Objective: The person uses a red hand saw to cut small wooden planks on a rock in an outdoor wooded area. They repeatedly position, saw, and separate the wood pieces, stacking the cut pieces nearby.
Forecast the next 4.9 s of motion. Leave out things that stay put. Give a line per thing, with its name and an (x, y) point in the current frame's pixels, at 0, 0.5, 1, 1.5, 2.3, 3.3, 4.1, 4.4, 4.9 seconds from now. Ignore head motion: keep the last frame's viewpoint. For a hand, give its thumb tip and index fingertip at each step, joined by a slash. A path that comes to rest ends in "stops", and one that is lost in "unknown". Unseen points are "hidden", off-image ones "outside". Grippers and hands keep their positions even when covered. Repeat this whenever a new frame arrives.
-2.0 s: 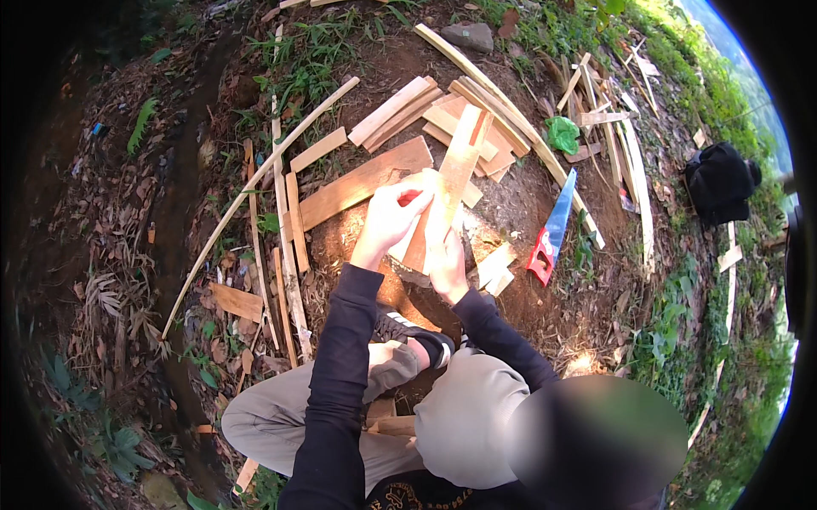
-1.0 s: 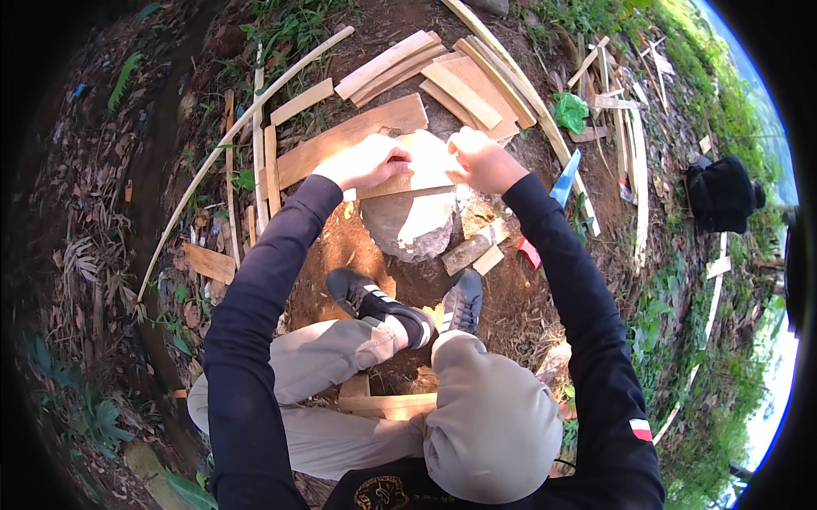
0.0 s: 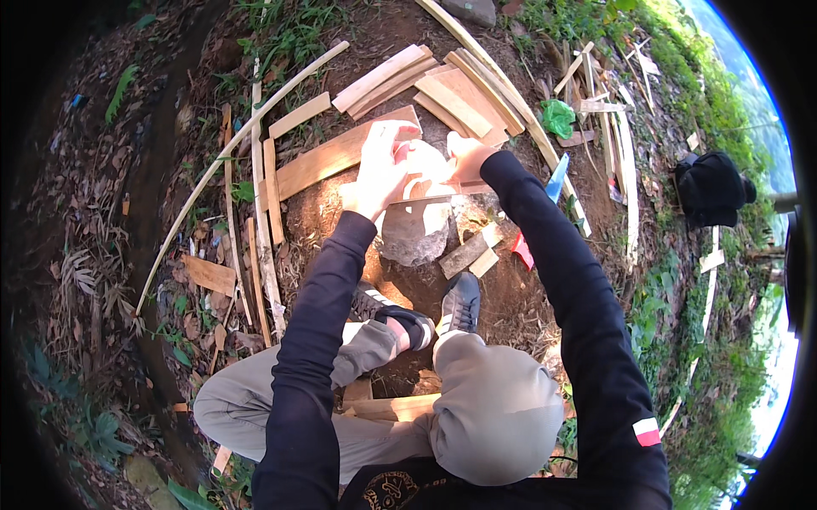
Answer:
red-handled hand saw: (551, 194) (551, 194) (549, 206) (570, 220) (502, 213) (521, 204) (498, 191) (505, 208) (505, 207)
short pale wooden plank: (406, 189) (380, 190) (407, 185) (402, 190) (397, 189) (391, 188) (391, 196) (393, 199) (390, 193)
left hand: (416, 150)/(415, 132) (432, 153)/(421, 136) (417, 150)/(406, 140) (431, 162)/(420, 165) (426, 156)/(415, 155) (437, 171)/(426, 166) stops
right hand: (436, 181)/(453, 151) (438, 177)/(452, 146) (507, 257)/(519, 246) (551, 249)/(556, 247) (473, 273)/(475, 279) (470, 276)/(470, 285) (470, 280)/(474, 285) (479, 288)/(480, 290) (476, 290)/(479, 295)

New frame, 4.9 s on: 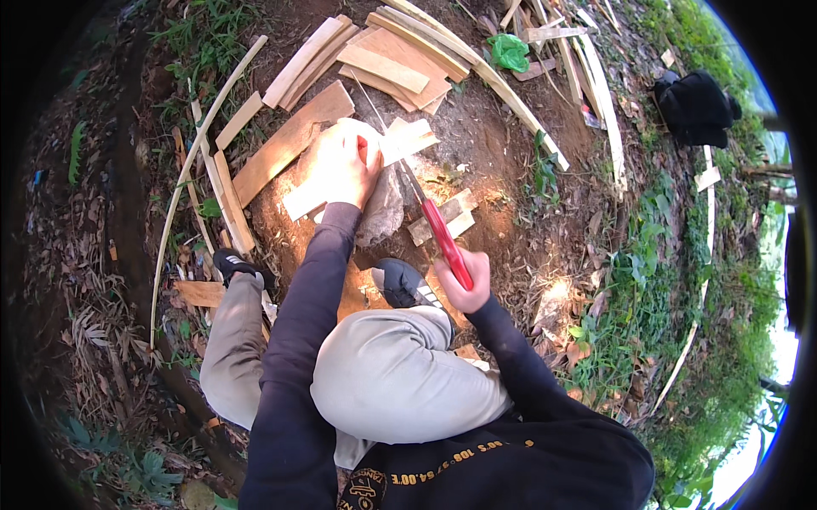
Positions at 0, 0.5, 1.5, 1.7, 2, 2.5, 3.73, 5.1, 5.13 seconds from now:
red-handled hand saw: (417, 189) (411, 178) (419, 168) (425, 183) (421, 175) (421, 191) (407, 156) (426, 198) (422, 186)
right hand: (439, 262)/(444, 266) (408, 251)/(422, 254) (436, 236)/(443, 246) (440, 244)/(445, 254) (433, 243)/(440, 254) (443, 265)/(443, 267) (430, 235)/(434, 240) (437, 259)/(441, 267) (437, 251)/(441, 260)

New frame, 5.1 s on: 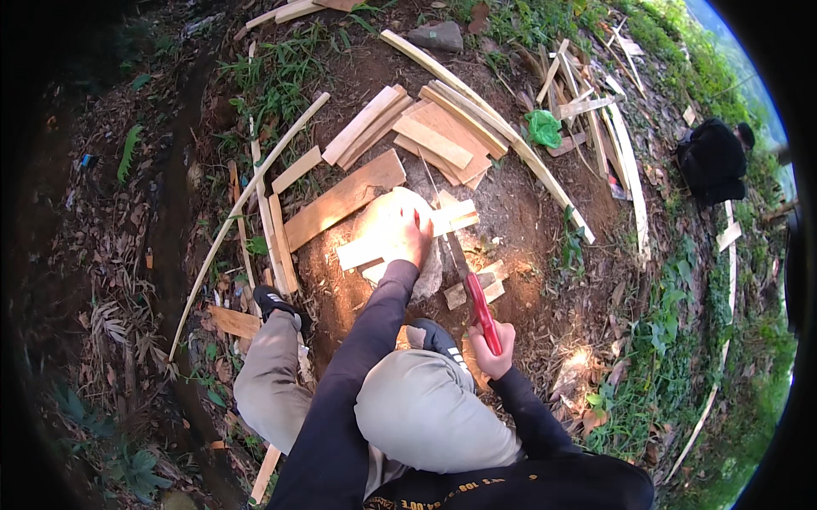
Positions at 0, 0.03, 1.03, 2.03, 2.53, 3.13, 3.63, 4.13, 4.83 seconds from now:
red-handled hand saw: (462, 261) (460, 250) (458, 232) (451, 228) (455, 230) (465, 243) (466, 240) (447, 220) (452, 222)
right hand: (468, 316)/(471, 323) (468, 309)/(471, 318) (472, 322)/(478, 329) (466, 304)/(469, 311) (466, 307)/(468, 312) (462, 283)/(465, 287) (470, 310)/(475, 318) (470, 299)/(475, 308) (463, 272)/(465, 288)

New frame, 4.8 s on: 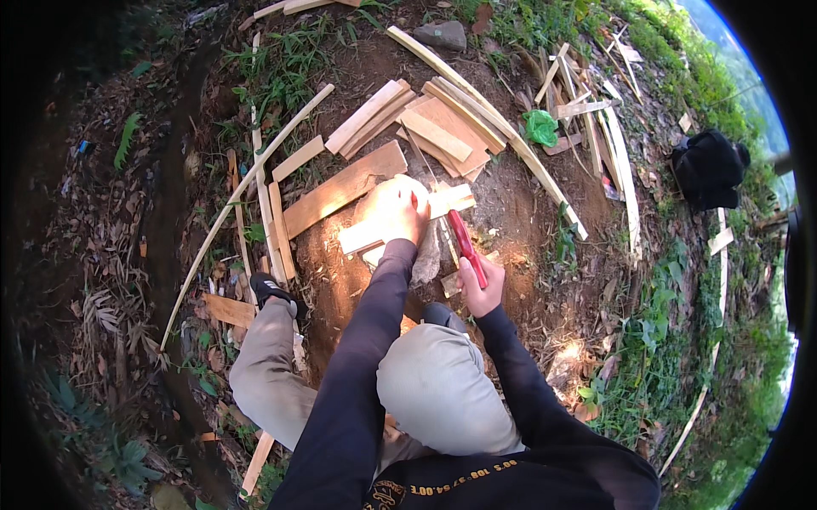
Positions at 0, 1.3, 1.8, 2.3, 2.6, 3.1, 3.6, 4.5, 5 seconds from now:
red-handled hand saw: (449, 212) (460, 218) (456, 219) (465, 220) (457, 223) (452, 219) (473, 214) (457, 234) (453, 230)
short pale wooden plank: (388, 224) (343, 167) (367, 88) (381, 83) (423, 102) (433, 119) stops
wooden plank with a brown stripe: (434, 205) (413, 226) (413, 226) (413, 226) (413, 226) (418, 224) (410, 211) stops
left hand: (421, 196)/(410, 196) (363, 170)/(351, 151) (381, 102)/(363, 82) (360, 67)/(350, 73) (382, 77)/(372, 83) (428, 233)/(413, 211) (420, 218)/(412, 195) (424, 215)/(415, 196) (430, 215)/(417, 196)
right hand: (459, 260)/(461, 276) (482, 274)/(470, 287) (478, 276)/(462, 281) (483, 284)/(473, 303) (475, 286)/(457, 291) (462, 271)/(467, 285) (478, 273)/(477, 277) (469, 288)/(473, 298) (465, 285)/(468, 295)

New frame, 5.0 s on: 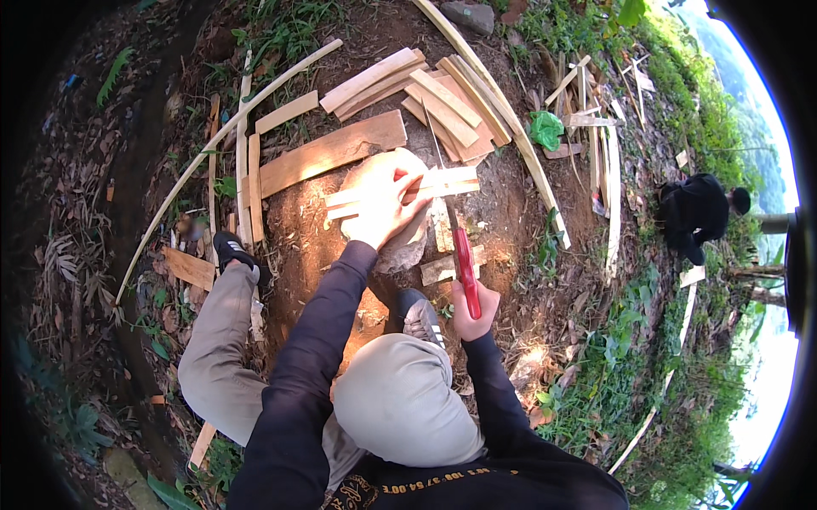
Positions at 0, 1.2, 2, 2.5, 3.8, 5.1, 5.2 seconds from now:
red-handled hand saw: (453, 219) (457, 205) (459, 208) (477, 213) (425, 220) (442, 212) (433, 216)
left hand: (429, 198)/(417, 175) (426, 197)/(418, 174) (416, 177)/(407, 160) (428, 179)/(419, 162) (401, 185)/(390, 181) (401, 207)/(400, 181) (397, 208)/(399, 181)
right hand: (456, 281)/(457, 291) (451, 259)/(451, 269) (453, 231)/(460, 251) (484, 219)/(483, 233) (410, 279)/(414, 287) (434, 265)/(430, 277) (424, 269)/(424, 277)

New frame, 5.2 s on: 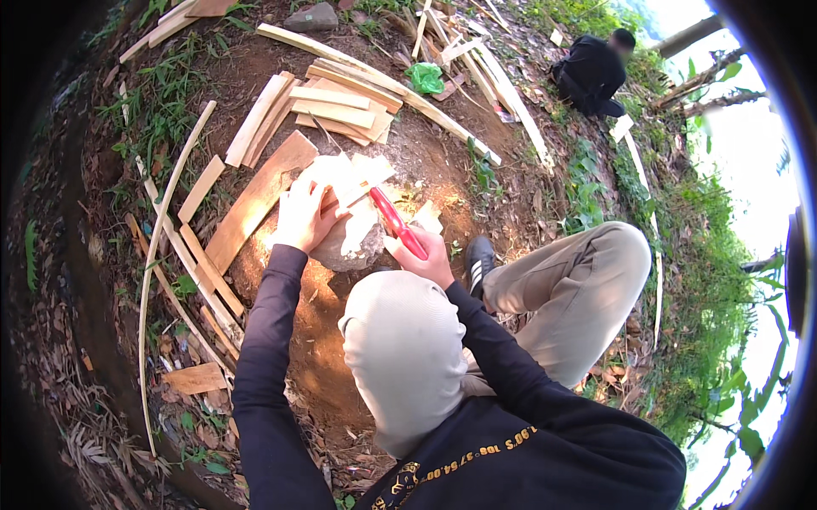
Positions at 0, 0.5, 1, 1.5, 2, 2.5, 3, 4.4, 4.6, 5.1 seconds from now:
left hand: (339, 208)/(328, 185) (348, 196)/(337, 179) (342, 176)/(333, 175) (337, 176)/(330, 178) (343, 177)/(330, 176) (340, 176)/(326, 173) (344, 184)/(333, 184) (349, 201)/(333, 180) stops
right hand: (393, 240)/(397, 247) (402, 241)/(405, 249) (393, 248)/(405, 254) (390, 250)/(406, 256) (404, 241)/(410, 253) (396, 249)/(407, 255) (399, 256)/(412, 265) (395, 246)/(405, 255) (405, 241)/(410, 253) (404, 238)/(405, 248)

